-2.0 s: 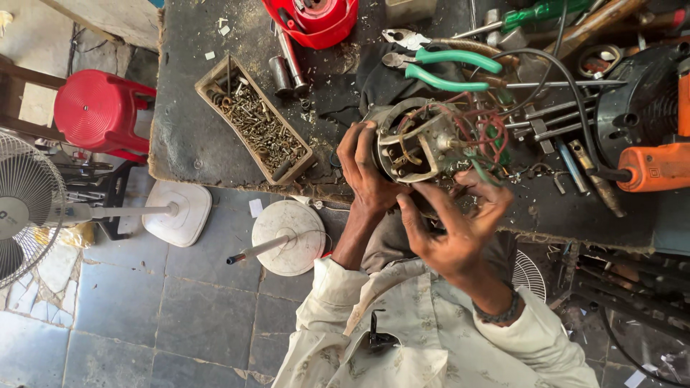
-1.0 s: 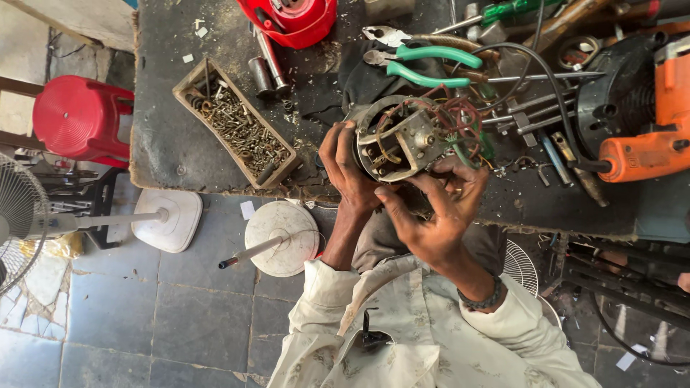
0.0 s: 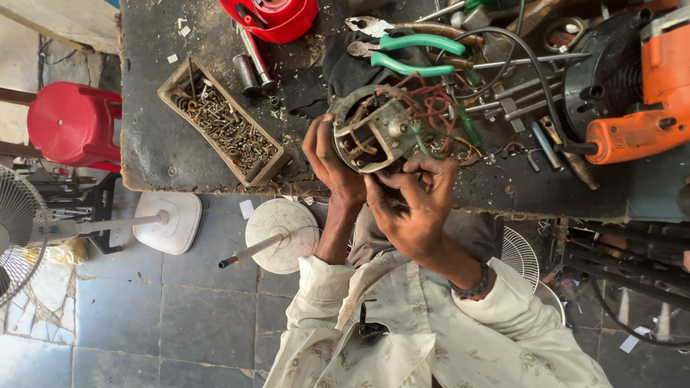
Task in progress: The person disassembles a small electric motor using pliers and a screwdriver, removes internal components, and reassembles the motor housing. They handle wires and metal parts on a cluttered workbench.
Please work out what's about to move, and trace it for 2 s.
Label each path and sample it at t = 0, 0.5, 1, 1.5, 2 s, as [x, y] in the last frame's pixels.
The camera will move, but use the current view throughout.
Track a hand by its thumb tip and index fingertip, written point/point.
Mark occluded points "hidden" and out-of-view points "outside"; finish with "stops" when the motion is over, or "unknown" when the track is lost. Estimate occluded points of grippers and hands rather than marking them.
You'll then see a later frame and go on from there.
small metal electric motor with wires: [374, 130] [378, 115] [376, 121] [375, 120] [383, 123]
left hand: [367, 134]/[324, 118] [371, 135]/[347, 88] [351, 146]/[377, 96] [340, 160]/[365, 103] [369, 152]/[362, 108]
right hand: [369, 180]/[382, 174] [496, 185]/[504, 177] [539, 183]/[545, 177] [529, 172]/[536, 165] [473, 158]/[481, 143]

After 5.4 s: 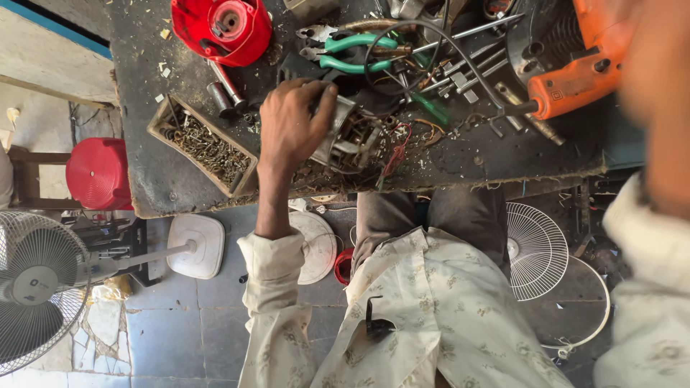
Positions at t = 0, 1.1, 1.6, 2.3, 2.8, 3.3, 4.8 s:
left hand: [331, 90]/[328, 88] [318, 101]/[325, 89] [323, 102]/[328, 91] [324, 105]/[326, 92] [326, 109]/[326, 96] [324, 113]/[325, 99] [321, 112]/[323, 101]
right hand: [484, 79]/[496, 14] [474, 197]/[464, 186] [466, 211]/[473, 197] [466, 208]/[480, 194] [467, 200]/[472, 181] [468, 196]/[478, 176] [464, 207]/[472, 186]

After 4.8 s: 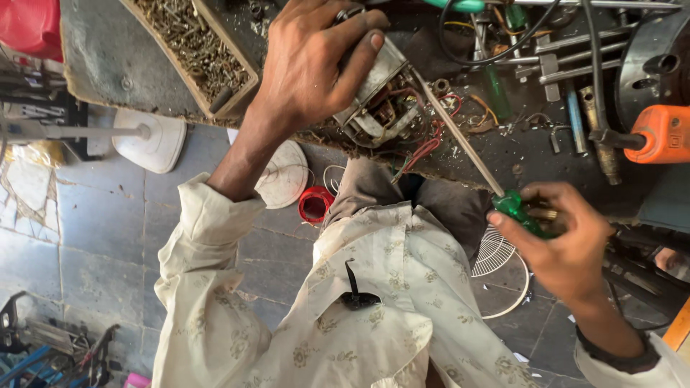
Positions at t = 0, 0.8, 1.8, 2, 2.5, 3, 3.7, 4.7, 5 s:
right hand: [496, 216]/[512, 193] [511, 216]/[524, 193] [499, 209]/[515, 185] [504, 213]/[521, 190] [522, 213]/[501, 196] [499, 204]/[522, 180] [510, 202]/[534, 182] [512, 203]/[543, 183] [515, 207]/[510, 194]

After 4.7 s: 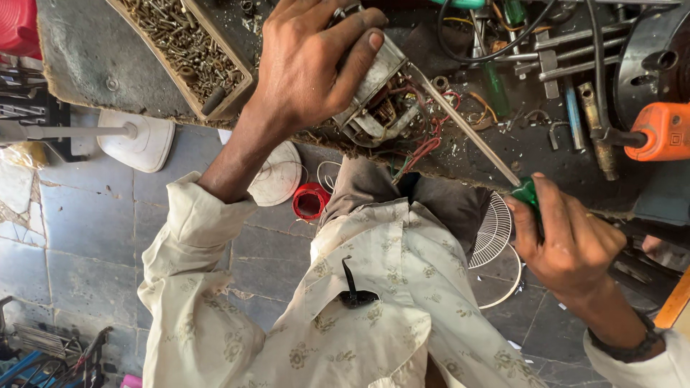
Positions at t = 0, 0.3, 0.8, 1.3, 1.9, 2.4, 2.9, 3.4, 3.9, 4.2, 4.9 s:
long green-handled screwdriver: [487, 151] [478, 155] [485, 152] [491, 154] [494, 159] [492, 164] [489, 160] [492, 158] [480, 159] [486, 158] [494, 170]
left hand: [365, 40]/[369, 23] [363, 36]/[370, 19] [363, 47]/[366, 27] [366, 45]/[370, 23] [372, 38]/[373, 10] [376, 38]/[378, 10] [372, 47]/[374, 18] [373, 46]/[375, 18] [371, 45]/[373, 17] [371, 47]/[374, 19] [368, 46]/[372, 23]
right hand: [510, 195]/[540, 175] [513, 200]/[508, 187] [520, 197]/[519, 175] [517, 200]/[544, 181] [521, 206]/[544, 182] [517, 195]/[511, 183] [510, 205]/[534, 180] [510, 203]/[534, 180] [513, 206]/[509, 184] [513, 202]/[532, 179] [515, 213]/[537, 190]

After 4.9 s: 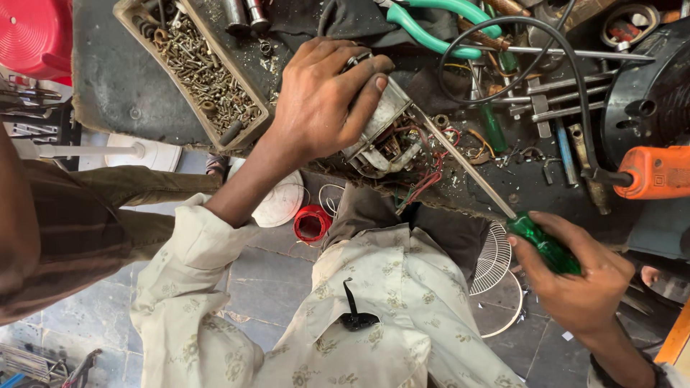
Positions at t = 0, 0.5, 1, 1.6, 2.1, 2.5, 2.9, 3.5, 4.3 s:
long green-handled screwdriver: [495, 196] [482, 184] [487, 188] [484, 186] [482, 189] [481, 189] [481, 187] [485, 192] [477, 185]
right hand: [515, 239]/[537, 216] [512, 228]/[523, 203] [517, 230]/[534, 208] [513, 231]/[534, 212] [506, 230]/[526, 216] [506, 230]/[524, 216] [507, 226]/[518, 203] [507, 233]/[520, 209] [506, 230]/[505, 203]

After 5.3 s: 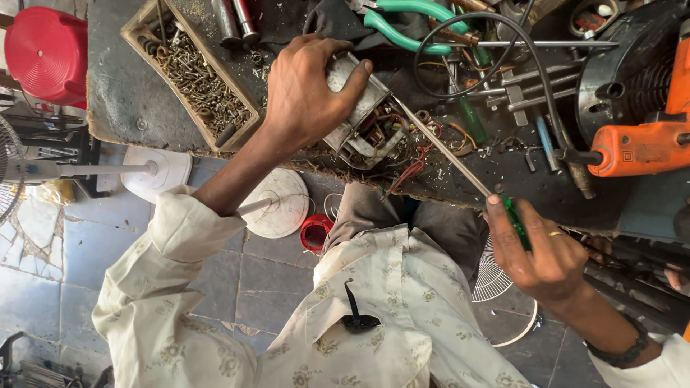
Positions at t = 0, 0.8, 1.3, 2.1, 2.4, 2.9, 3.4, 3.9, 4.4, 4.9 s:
small metal electric motor with wires: [354, 106] [354, 106] [355, 106] [351, 108] [350, 106] [351, 106] [357, 109] [339, 107] [353, 87] [352, 89]
long green-handled screwdriver: [464, 168] [466, 168] [467, 157] [467, 164] [463, 158] [463, 157] [471, 169] [495, 190] [446, 210] [443, 203]
left hand: [364, 71]/[343, 46] [359, 77]/[341, 48] [350, 78]/[344, 51] [347, 79]/[340, 47] [347, 82]/[339, 48] [346, 80]/[344, 50] [351, 80]/[331, 58] [343, 159]/[321, 122] [351, 141]/[343, 83] [353, 138]/[348, 85]
right hand: [496, 219]/[496, 197] [491, 209]/[498, 185] [499, 195]/[507, 173] [493, 200]/[506, 178] [497, 197]/[497, 173] [496, 190]/[503, 165] [506, 214]/[516, 190] [517, 237]/[533, 223] [477, 248]/[487, 225] [466, 231]/[475, 215]

